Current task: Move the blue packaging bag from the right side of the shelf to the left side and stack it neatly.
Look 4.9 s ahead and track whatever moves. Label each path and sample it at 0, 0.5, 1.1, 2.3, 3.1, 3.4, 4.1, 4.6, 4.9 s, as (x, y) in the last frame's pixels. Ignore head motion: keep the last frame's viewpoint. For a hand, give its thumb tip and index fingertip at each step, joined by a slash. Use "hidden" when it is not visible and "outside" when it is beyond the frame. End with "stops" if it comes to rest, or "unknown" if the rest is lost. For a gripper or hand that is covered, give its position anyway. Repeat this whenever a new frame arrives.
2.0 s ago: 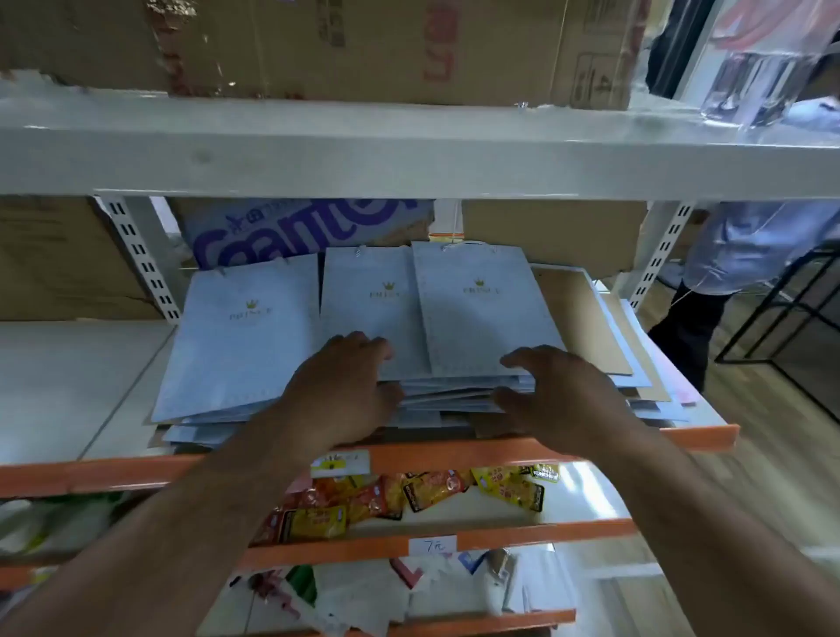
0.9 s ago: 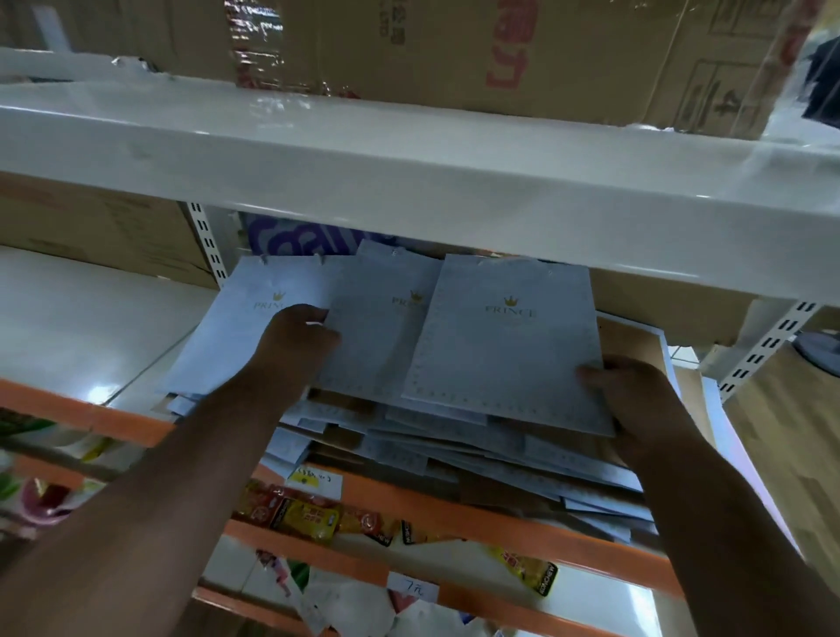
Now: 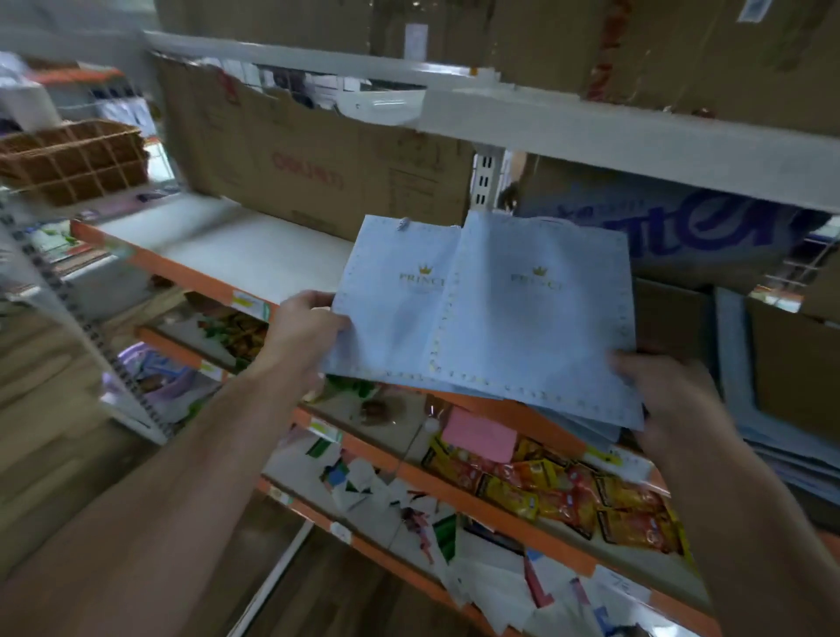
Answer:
blue Prince paper bag: (535, 315) (360, 274) (273, 216) (189, 201) (199, 212) (196, 211) (175, 221) stops
blue Prince paper bag: (394, 305) (226, 291) (159, 225) (106, 192) (137, 199) (125, 197) hidden hidden hidden
left hand: (350, 320)/(348, 301) (182, 322)/(182, 304) (123, 246)/(125, 233) (85, 204)/(94, 195) (130, 232)/(148, 215) (123, 203)/(129, 212) (117, 197)/(129, 192) (120, 199)/(134, 194) (129, 204)/(144, 194)
right hand: (600, 352)/(601, 339) (407, 294)/(402, 287) (310, 223)/(303, 218) (197, 206)/(189, 201) (197, 220)/(188, 212) (192, 220)/(185, 213) (174, 232)/(190, 232) (164, 233)/(176, 231) (163, 223)/(196, 228)

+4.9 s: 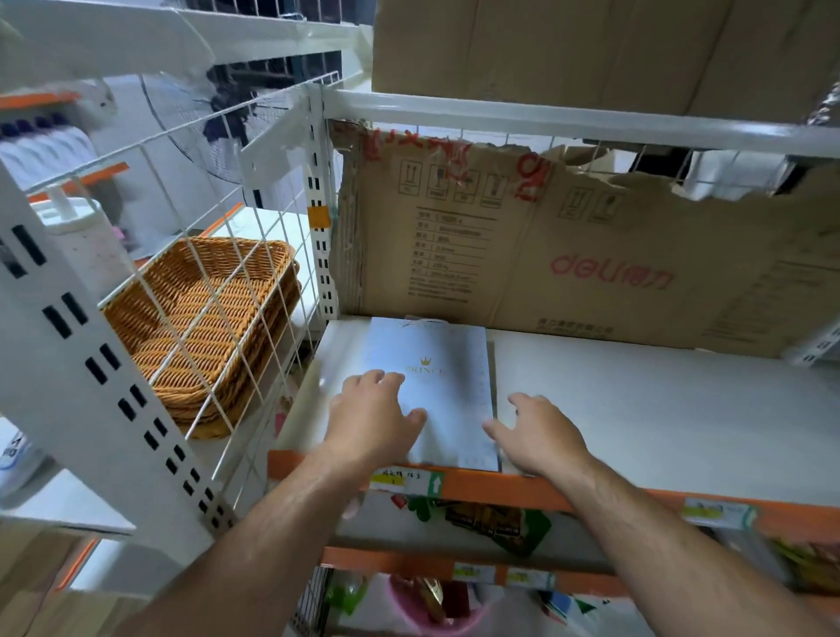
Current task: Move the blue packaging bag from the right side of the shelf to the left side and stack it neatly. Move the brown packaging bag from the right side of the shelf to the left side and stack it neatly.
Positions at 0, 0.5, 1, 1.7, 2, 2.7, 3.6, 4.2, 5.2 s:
left hand: (420, 403)/(399, 369) (598, 475)/(569, 413) outside outside outside outside outside outside outside
right hand: (486, 416)/(508, 401) (637, 507)/(661, 458) outside outside outside outside outside outside outside

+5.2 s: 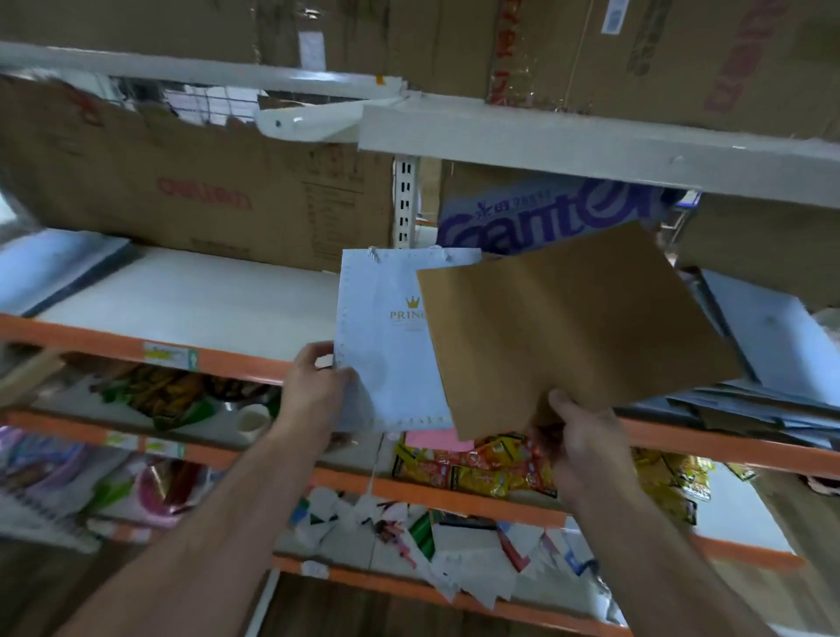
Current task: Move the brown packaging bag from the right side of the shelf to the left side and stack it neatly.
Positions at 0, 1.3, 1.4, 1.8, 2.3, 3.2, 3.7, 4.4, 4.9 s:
blue Prince paper bag: (391, 339) outside outside outside outside (7, 262) outside stops
plain brown paper bag: (564, 328) (147, 315) (145, 307) (145, 266) (163, 262) (198, 290) (195, 290) (200, 295) (200, 295)
left hand: (349, 373)/(346, 349) outside outside outside outside outside outside (64, 270)/(71, 248) (44, 271)/(54, 249)
right hand: (547, 392)/(550, 384) (54, 367)/(41, 362) (57, 352)/(46, 350) (75, 290)/(71, 281) (87, 278)/(91, 276) (97, 299)/(121, 306) (116, 286)/(117, 292) (106, 301)/(146, 286) (91, 301)/(136, 282)

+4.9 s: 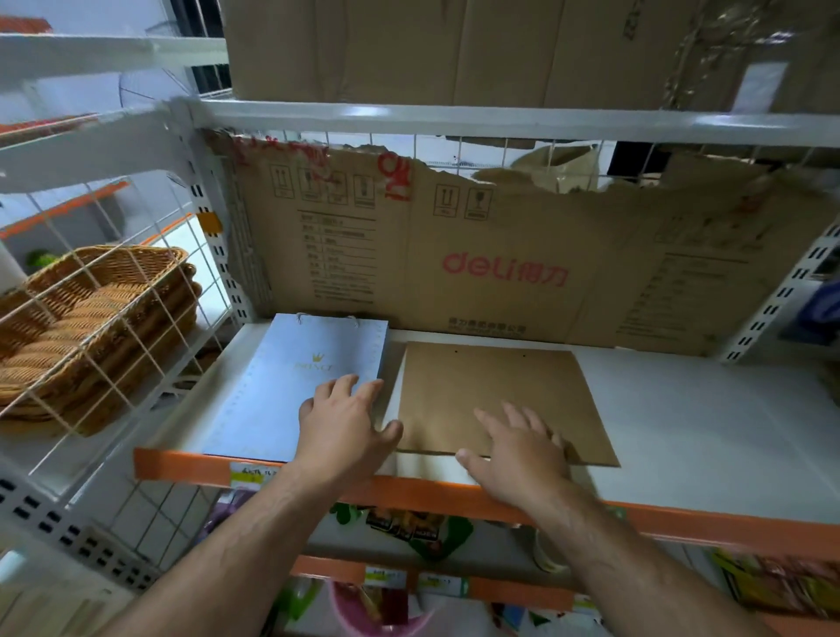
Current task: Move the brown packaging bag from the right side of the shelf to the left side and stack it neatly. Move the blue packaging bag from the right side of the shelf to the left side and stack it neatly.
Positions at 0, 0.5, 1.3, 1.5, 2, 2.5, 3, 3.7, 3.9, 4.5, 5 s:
left hand: (400, 412)/(379, 370) (488, 518)/(481, 448) outside outside outside outside outside outside outside outside outside
right hand: (457, 444)/(476, 403) (558, 566)/(582, 513) outside outside outside outside outside outside outside outside outside

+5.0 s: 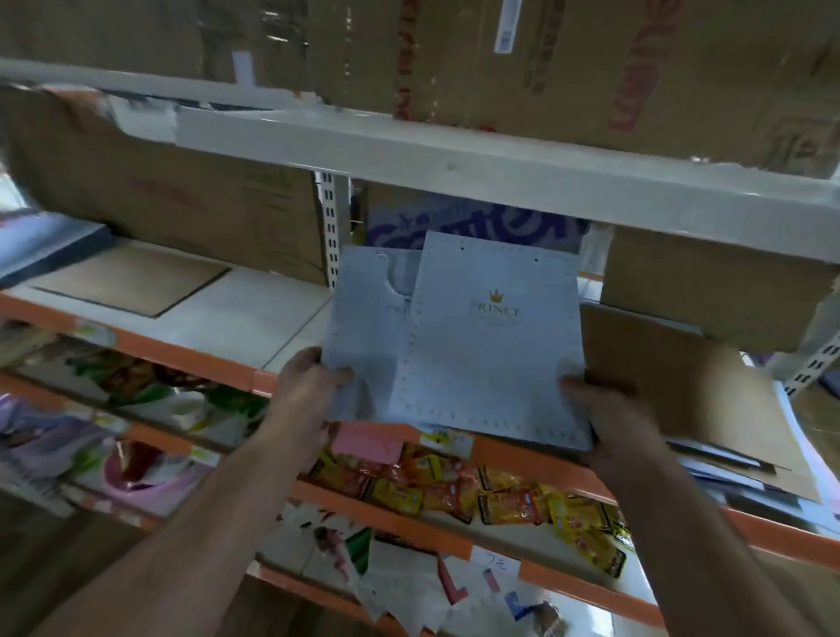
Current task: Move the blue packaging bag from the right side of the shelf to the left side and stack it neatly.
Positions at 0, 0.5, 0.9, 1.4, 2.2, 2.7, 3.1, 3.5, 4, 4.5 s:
blue Prince bag with cord handle: (367, 335) (42, 393) outside outside outside (7, 242) outside outside hidden hidden
blue Prince bag with punched holes: (493, 339) (215, 363) (101, 337) (77, 256) (52, 230) (43, 229) (35, 233) (8, 225) outside outside
left hand: (358, 371)/(349, 356) outside outside outside outside outside outside outside outside outside
right hand: (551, 384)/(547, 372) (268, 390)/(261, 385) (154, 354)/(144, 353) (126, 268)/(113, 264) (84, 247)/(78, 247) (68, 249)/(68, 251) (65, 255)/(64, 255) (41, 249)/(36, 248) (5, 252)/(20, 255) (1, 251)/(26, 252)

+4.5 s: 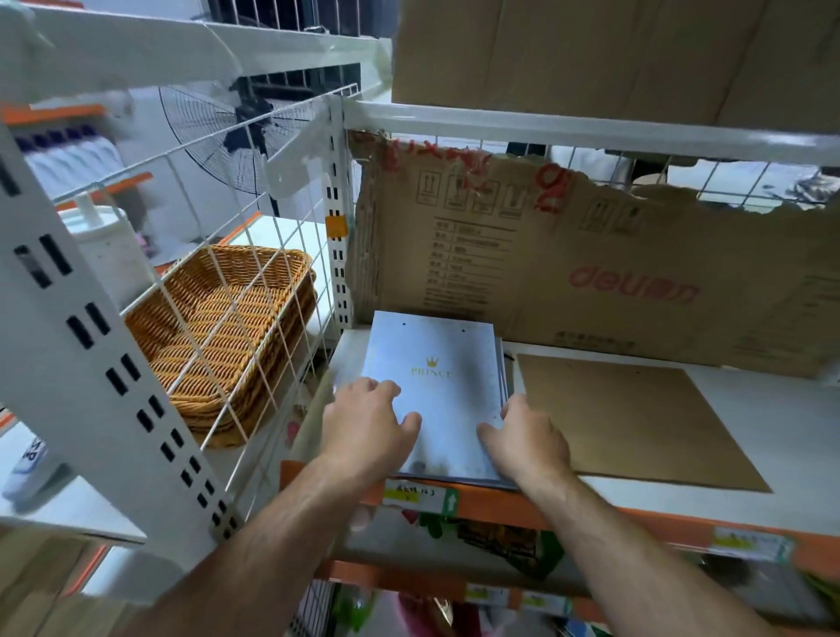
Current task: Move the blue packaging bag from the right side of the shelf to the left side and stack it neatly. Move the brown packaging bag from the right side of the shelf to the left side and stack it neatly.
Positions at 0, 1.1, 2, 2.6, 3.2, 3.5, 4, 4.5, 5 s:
blue Prince bag with punched holes: (436, 394) (424, 369) stops
left hand: (414, 404)/(397, 380) (648, 504)/(624, 445) outside outside outside outside outside outside outside
right hand: (484, 420)/(506, 413) (695, 542)/(727, 500) outside outside outside outside outside outside outside

